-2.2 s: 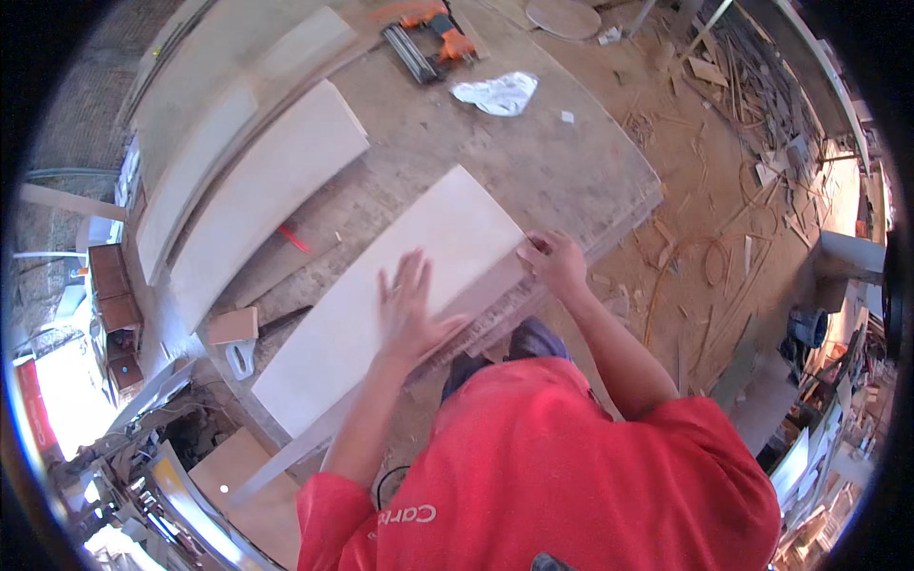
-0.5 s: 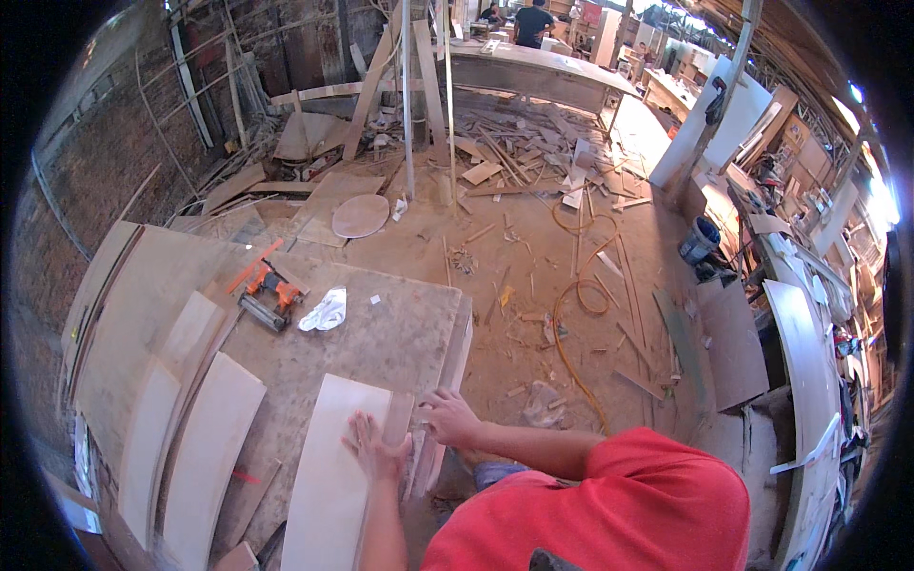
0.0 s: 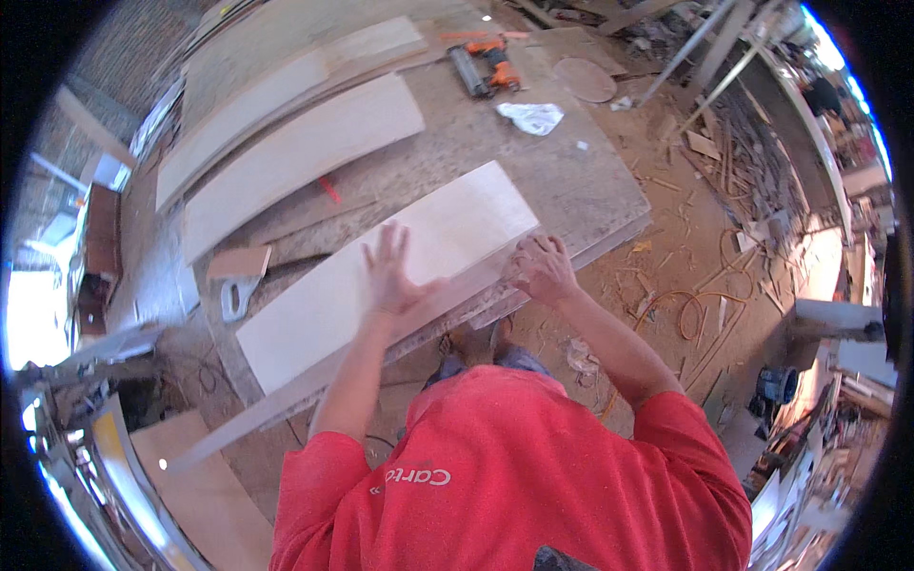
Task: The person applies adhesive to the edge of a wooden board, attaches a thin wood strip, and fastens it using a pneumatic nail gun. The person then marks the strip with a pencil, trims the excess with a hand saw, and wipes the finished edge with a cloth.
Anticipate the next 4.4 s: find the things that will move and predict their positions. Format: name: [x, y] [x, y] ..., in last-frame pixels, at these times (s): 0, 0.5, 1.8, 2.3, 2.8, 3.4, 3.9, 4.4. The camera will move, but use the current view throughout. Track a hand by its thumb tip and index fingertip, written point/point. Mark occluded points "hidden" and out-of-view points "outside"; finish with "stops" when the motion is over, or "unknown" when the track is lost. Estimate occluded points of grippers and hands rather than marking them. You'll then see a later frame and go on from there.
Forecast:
wide pale wooden board: [374, 271] [409, 258] [487, 214] [517, 199] [526, 187] [521, 202] [547, 210] [547, 210]
long thin wood strip: [357, 347] [403, 323] [477, 281] [507, 260] [512, 262] [493, 277] [548, 258] [548, 258]
left hand: [442, 284]/[405, 226] [388, 295]/[350, 242] [458, 256]/[426, 206] [491, 235]/[461, 185] [515, 213]/[483, 163] [479, 260]/[450, 207] [590, 289]/[604, 274] [623, 287]/[617, 266]
right hand: [515, 283]/[515, 260] [495, 291]/[506, 258] [559, 257]/[574, 236] [588, 239]/[602, 219] [603, 221]/[617, 200] [601, 234]/[621, 211] [574, 439]/[580, 441] [664, 393]/[662, 396]

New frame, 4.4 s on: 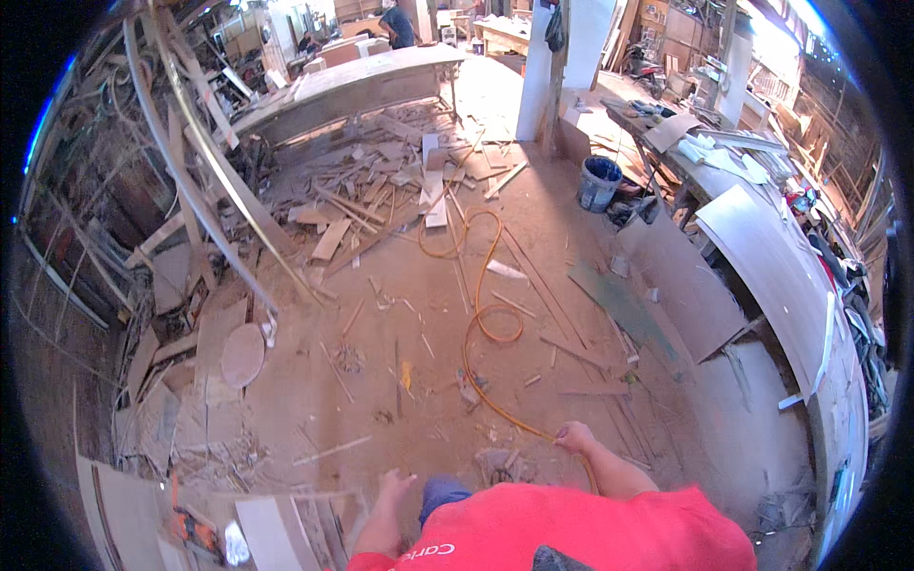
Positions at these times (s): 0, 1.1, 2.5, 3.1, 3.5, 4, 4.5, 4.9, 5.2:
left hand: [417, 480]/[399, 470] [455, 246]/[445, 257] [488, 96]/[484, 100] [480, 54]/[479, 55] [479, 53]/[477, 54] [459, 46]/[458, 48] [471, 42]/[470, 43] [451, 41]/[450, 43] [429, 49]/[426, 50]
right hand: [554, 441]/[560, 438] [582, 251]/[587, 260] [518, 81]/[520, 83] [507, 79]/[510, 82] [530, 83]/[532, 85] [525, 65]/[526, 67] [542, 80]/[543, 82] [537, 56]/[537, 57] [516, 50]/[517, 51]

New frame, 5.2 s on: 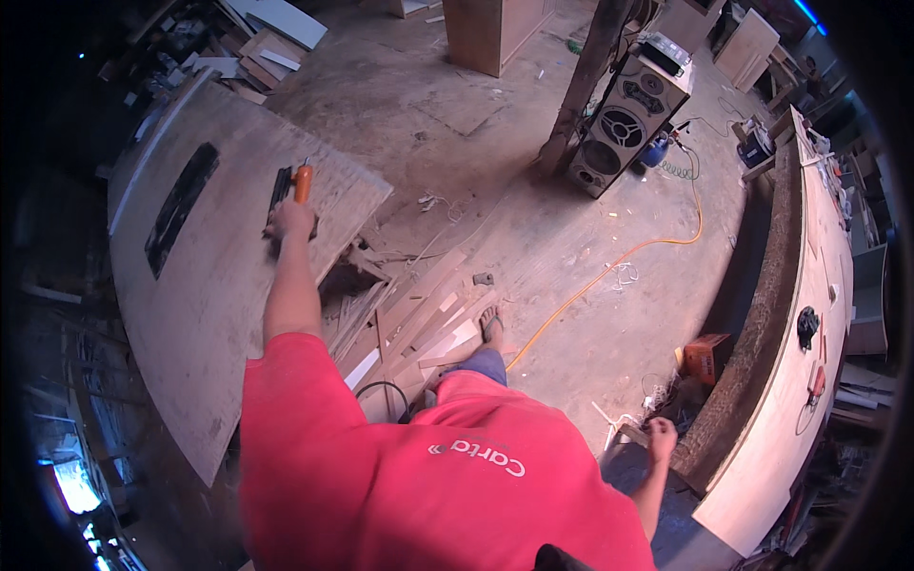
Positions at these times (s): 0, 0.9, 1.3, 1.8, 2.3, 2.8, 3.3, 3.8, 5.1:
orange pneumatic nail gun: [296, 200] [345, 248] [478, 447] [541, 498] [491, 551] outside [232, 531] [221, 542] [212, 554]
left hand: [307, 204]/[292, 206] [357, 252]/[342, 256] [481, 434]/[481, 443] [556, 491]/[555, 494] [497, 542]/[495, 545] [389, 568]/[393, 570] [237, 528]/[242, 530] [224, 539]/[224, 539] [213, 549]/[218, 554]
right hand: [653, 420]/[655, 418] [645, 244]/[644, 246] [562, 189]/[563, 190] [489, 300]/[499, 297] [406, 374]/[413, 367] [266, 527]/[263, 520] [222, 497]/[223, 493] [150, 471]/[149, 467] [136, 500]/[137, 498]

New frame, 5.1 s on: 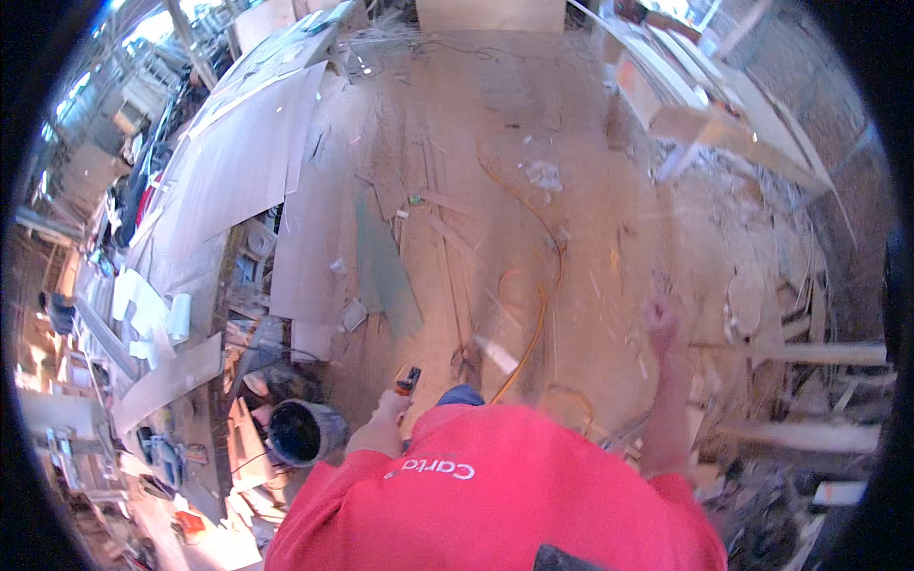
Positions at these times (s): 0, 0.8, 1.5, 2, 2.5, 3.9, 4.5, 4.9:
orange pneumatic nail gun: [404, 388] [420, 222] [466, 110] [478, 120] [472, 114] [539, 39] [617, 53] [666, 69]
orange air hose: [553, 278] [553, 278] [553, 278] [553, 278] [511, 149] [580, 43] [594, 74] [616, 79]
left hand: [411, 402]/[400, 394] [428, 225]/[419, 233] [477, 109]/[472, 110] [489, 122]/[484, 119] [482, 116]/[479, 115] [538, 41]/[542, 44] [610, 57]/[611, 60] [651, 62]/[649, 64]
right hand: [648, 307]/[648, 306] [599, 168]/[601, 172] [591, 139]/[595, 146] [542, 130]/[544, 132] [539, 126]/[539, 129] [547, 26]/[555, 36] [600, 49]/[602, 59] [643, 61]/[647, 71]

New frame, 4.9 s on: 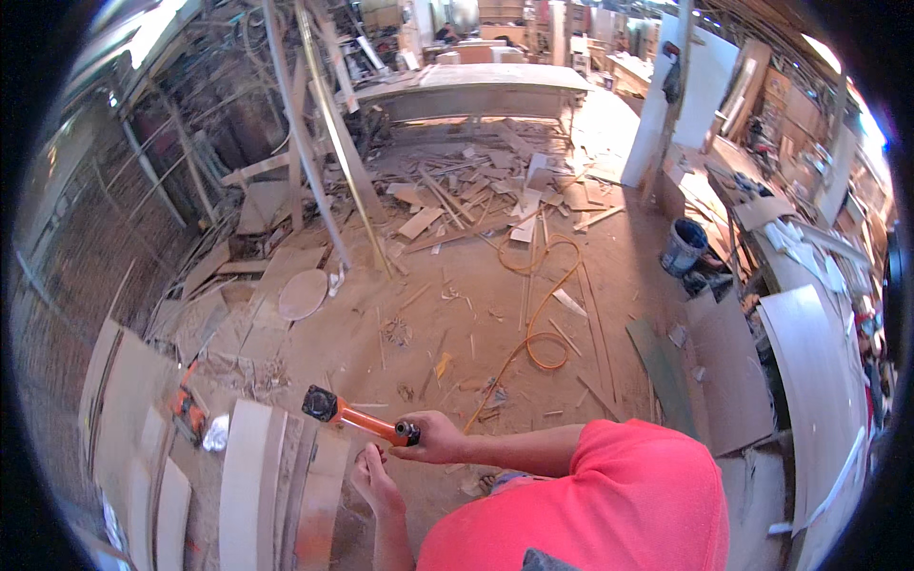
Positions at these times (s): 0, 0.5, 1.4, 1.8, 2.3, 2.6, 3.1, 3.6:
orange pneumatic nail gun: [357, 417] [333, 399] [272, 347] [272, 359] [274, 364] [274, 367] [335, 398] [331, 349]
orange air hose: [528, 335] [501, 349] [509, 344] [492, 356] [480, 356] [467, 356] [456, 370] [468, 423]
left hand: [375, 448]/[379, 452] [353, 413]/[352, 412] [269, 338]/[277, 362] [279, 343]/[288, 360] [285, 350]/[295, 366] [282, 353]/[292, 370] [346, 383]/[362, 391] [276, 432]/[261, 435]
right hand: [394, 453]/[399, 435] [356, 451]/[364, 428] [424, 373]/[420, 357] [383, 394]/[389, 376] [363, 397]/[382, 380] [347, 390]/[368, 394] [371, 411]/[362, 391] [348, 373]/[346, 366]

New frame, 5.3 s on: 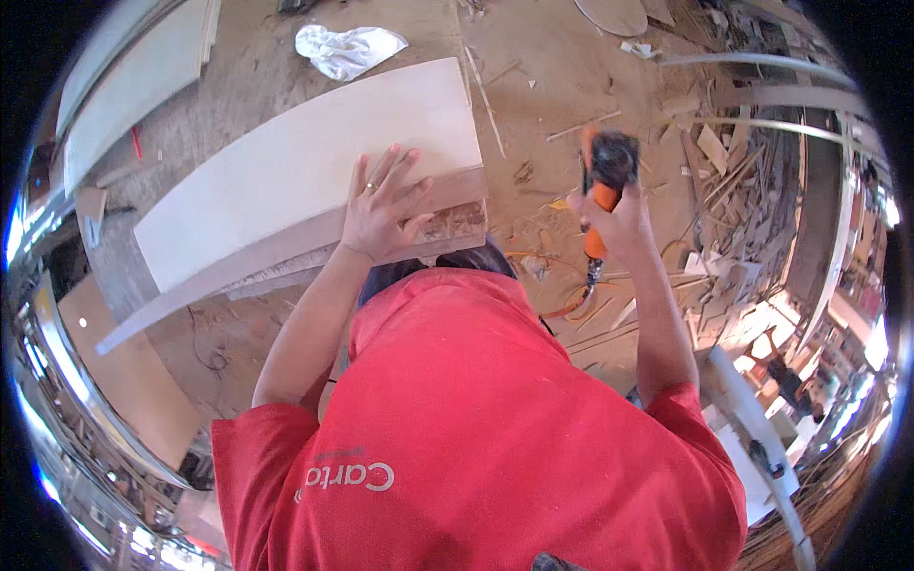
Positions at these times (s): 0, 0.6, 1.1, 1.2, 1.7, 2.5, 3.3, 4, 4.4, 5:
long thin wood strip: [293, 240] [294, 244] [290, 246] [290, 247] [291, 246] [292, 246] [282, 249] [269, 251] [268, 257] [266, 258]
orange pneumatic nail gun: [606, 186] [533, 174] [530, 168] [525, 169] [517, 170] [517, 166] [511, 156] [517, 206] [438, 196] [432, 190]
orange air hose: [607, 281] [583, 276] [585, 256] [582, 255] [582, 252] [575, 243] [589, 255] [504, 328] [481, 290] [472, 281]
left hand: [427, 219]/[429, 187] [429, 220]/[436, 183] [434, 217]/[439, 182] [434, 217]/[440, 182] [435, 217]/[440, 182] [432, 218]/[438, 182] [432, 216]/[437, 177] [311, 259]/[284, 205] stops
right hand: [574, 198]/[592, 169] [542, 195]/[538, 176] [553, 182]/[537, 166] [547, 184]/[535, 168] [546, 179]/[522, 162] [543, 182]/[534, 168] [535, 182]/[525, 160] [504, 236]/[519, 200] [458, 217]/[449, 188] [449, 211]/[440, 185]

